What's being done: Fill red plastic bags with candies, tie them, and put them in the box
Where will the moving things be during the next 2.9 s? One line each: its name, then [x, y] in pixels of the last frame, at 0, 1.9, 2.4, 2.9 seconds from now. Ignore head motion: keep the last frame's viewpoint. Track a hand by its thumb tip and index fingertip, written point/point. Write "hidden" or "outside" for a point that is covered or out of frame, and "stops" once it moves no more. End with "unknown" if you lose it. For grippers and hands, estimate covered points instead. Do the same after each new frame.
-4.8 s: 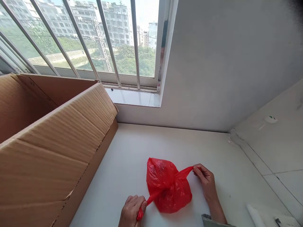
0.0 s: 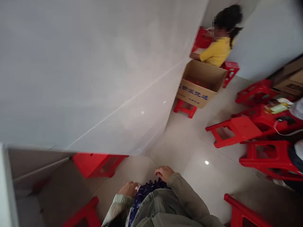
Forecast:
left hand: [142, 185]/[141, 183] [188, 80]/[189, 75] unknown
right hand: [158, 174]/[155, 176] [193, 86]/[192, 86] stops

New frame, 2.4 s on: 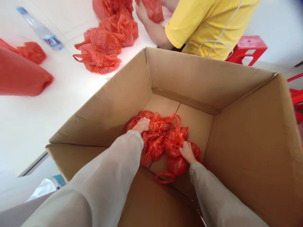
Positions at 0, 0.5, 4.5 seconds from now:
bunch of red plastic bags: [163, 140] [163, 151] hidden
right hand: [180, 147]/[177, 145] [172, 151]/[176, 145] unknown

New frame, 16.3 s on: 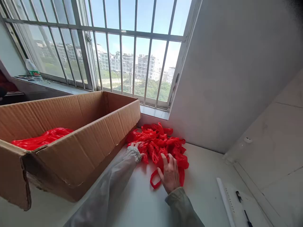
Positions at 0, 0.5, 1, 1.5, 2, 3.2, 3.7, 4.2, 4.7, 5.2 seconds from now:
bunch of red plastic bags: [159, 146] [160, 143] [166, 146] [166, 146] [166, 146] [166, 146] [166, 146] [166, 146] [166, 144] [179, 149]
single red plastic bag: hidden [142, 155] [151, 179] [153, 183] [152, 184] [150, 182] [152, 179] [150, 181] [150, 185] [151, 185]
left hand: [144, 149]/[143, 144] [142, 157]/[141, 153] [147, 166]/[148, 166] [153, 183]/[154, 175] [153, 186]/[156, 176] [147, 173]/[148, 174] [144, 169]/[146, 171] unknown
right hand: [162, 168]/[161, 156] [173, 158]/[170, 151] [159, 181]/[157, 175] [157, 186]/[158, 176] [158, 182]/[158, 179] [158, 179]/[156, 176] [164, 178]/[161, 176] [163, 184]/[159, 181] [132, 146]/[130, 137] [149, 146]/[151, 137]

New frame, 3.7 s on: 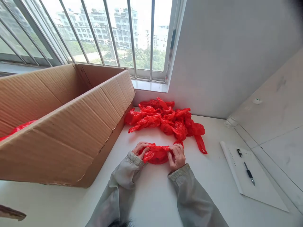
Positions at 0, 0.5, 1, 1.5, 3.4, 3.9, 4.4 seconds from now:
bunch of red plastic bags: [167, 120] [167, 120] [166, 119] [179, 121] [183, 115] stops
single red plastic bag: [157, 154] [156, 157] [155, 159] [157, 159] [146, 147] [157, 142] [162, 134]
right hand: [169, 152]/[166, 149] [169, 157]/[165, 154] [129, 127]/[125, 117] [149, 123]/[149, 114] [169, 136]/[171, 133] [190, 130]/[195, 125] [199, 126]/[202, 120]

